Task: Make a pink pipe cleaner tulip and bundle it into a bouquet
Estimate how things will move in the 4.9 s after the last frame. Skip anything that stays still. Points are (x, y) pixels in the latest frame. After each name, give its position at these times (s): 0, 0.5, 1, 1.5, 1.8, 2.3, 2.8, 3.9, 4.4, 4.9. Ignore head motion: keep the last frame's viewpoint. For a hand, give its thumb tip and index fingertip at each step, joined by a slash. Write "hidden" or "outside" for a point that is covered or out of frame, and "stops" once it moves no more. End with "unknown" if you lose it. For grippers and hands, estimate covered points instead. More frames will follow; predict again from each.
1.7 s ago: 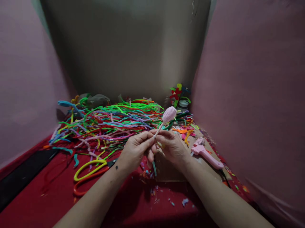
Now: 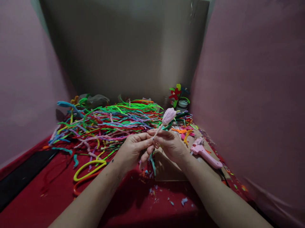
pink pipe cleaner tulip: (163, 124) (165, 124) (164, 123) (188, 112) (194, 112) (200, 115) (198, 115) (172, 124) (170, 124) (170, 125)
dark green pipe cleaner leaf: (168, 127) (168, 127) (168, 127) hidden hidden hidden hidden (162, 117) (166, 118) (166, 119)
small yellowish tape roll: (157, 145) (159, 144) (166, 136) (173, 128) (177, 124) (183, 124) (183, 124) hidden hidden hidden
left hand: (155, 140)/(155, 145) (154, 140)/(154, 141) (155, 140)/(154, 145) (149, 129)/(153, 135) (158, 131)/(155, 134) unknown
right hand: (155, 140)/(156, 135) (155, 136)/(156, 133) (155, 137)/(151, 132) (175, 122)/(172, 120) (183, 118)/(180, 116) (189, 119)/(187, 117) (191, 118)/(187, 116) (162, 135)/(160, 135) (162, 135)/(160, 137) (160, 135)/(158, 134)

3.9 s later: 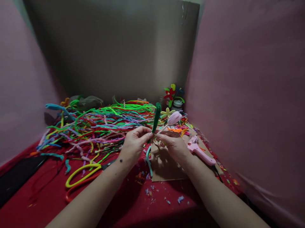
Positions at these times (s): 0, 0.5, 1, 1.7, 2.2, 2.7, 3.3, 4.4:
dark green pipe cleaner leaf: (157, 118) (161, 119) (160, 120) (159, 120) (159, 122) (162, 123) (161, 130) (169, 125)
left hand: (156, 134)/(154, 134) (154, 138)/(157, 138) (154, 140)/(156, 142) (150, 140)/(155, 139) (155, 139)/(155, 141) (156, 141)/(155, 143) (156, 139)/(155, 143) (153, 143)/(155, 144)

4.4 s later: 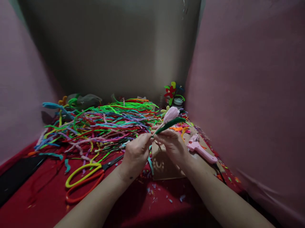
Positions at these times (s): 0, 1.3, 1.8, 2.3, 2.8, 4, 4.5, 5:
dark green pipe cleaner leaf: (170, 124) (163, 120) (165, 124) (161, 119) (158, 124) (163, 118) (162, 119) (160, 118)
left hand: (153, 141)/(156, 143) (157, 138)/(152, 146) (156, 144)/(155, 152) (153, 141)/(154, 144) (157, 138)/(155, 147) (156, 138)/(153, 145) (158, 142)/(157, 147) (157, 139)/(155, 143)
right hand: (155, 137)/(155, 133) (156, 138)/(154, 134) (160, 144)/(155, 140) (154, 137)/(153, 137) (156, 138)/(153, 132) stops

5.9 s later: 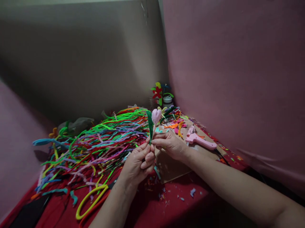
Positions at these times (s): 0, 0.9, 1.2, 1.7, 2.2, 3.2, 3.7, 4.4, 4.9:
dark green pipe cleaner leaf: (151, 124) (151, 125) (152, 128) (157, 128) (157, 121) (155, 122) (154, 122) (153, 122) (154, 125)
right hand: (152, 144)/(151, 146) (152, 142)/(149, 140) (153, 143)/(148, 140) (153, 141)/(150, 139) (151, 142)/(148, 140) (151, 143)/(148, 141) (154, 145)/(151, 143) (151, 141)/(148, 140) (153, 143)/(148, 139)

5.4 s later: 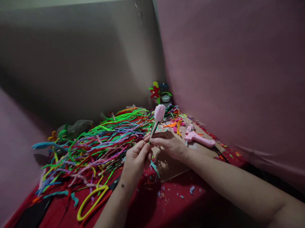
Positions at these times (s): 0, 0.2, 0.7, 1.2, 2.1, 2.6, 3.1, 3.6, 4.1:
pink pipe cleaner tulip: (156, 122) (155, 124) (152, 121) (154, 121) (153, 119) (154, 121) (144, 132) (143, 135) (143, 136)
dark green pipe cleaner leaf: (154, 129) (154, 129) (158, 118) (159, 119) (155, 119) (152, 120) (139, 129) (134, 136) (132, 140)
left hand: (151, 145)/(154, 147) (151, 148)/(152, 147) (151, 143)/(153, 146) (153, 144)/(155, 149) (152, 145)/(154, 150) (155, 145)/(157, 149) (148, 144)/(142, 134) (149, 147)/(142, 141) (145, 152)/(144, 149)
right hand: (151, 142)/(145, 140) (150, 141)/(144, 139) (150, 144)/(145, 141) (152, 144)/(147, 140) (151, 144)/(149, 142) (150, 142)/(151, 143) (144, 154)/(144, 156) (144, 158)/(143, 159) (144, 163)/(140, 161)

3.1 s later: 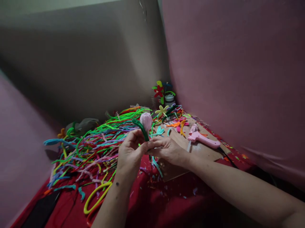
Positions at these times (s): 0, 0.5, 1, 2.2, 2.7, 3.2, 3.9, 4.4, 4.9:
pink pipe cleaner tulip: (147, 131) (146, 134) (146, 136) (146, 133) (148, 132) (148, 132) (160, 122) stops
dark green pipe cleaner leaf: (142, 129) (138, 135) (136, 139) (141, 151) (141, 136) (143, 154) (150, 123) stops
left hand: (151, 143)/(145, 134) (151, 146)/(145, 140) (148, 151)/(147, 148) (145, 156)/(144, 146) (141, 142)/(138, 135) (152, 147)/(149, 144) (154, 145)/(155, 143) (153, 146)/(154, 146) (154, 143)/(155, 148)
right hand: (147, 153)/(147, 155) (147, 157)/(146, 158) (147, 162)/(143, 160) (148, 157)/(144, 157) (149, 156)/(145, 155) (149, 155)/(148, 159) (154, 139)/(151, 140) (152, 140)/(150, 141) (154, 142)/(149, 141)

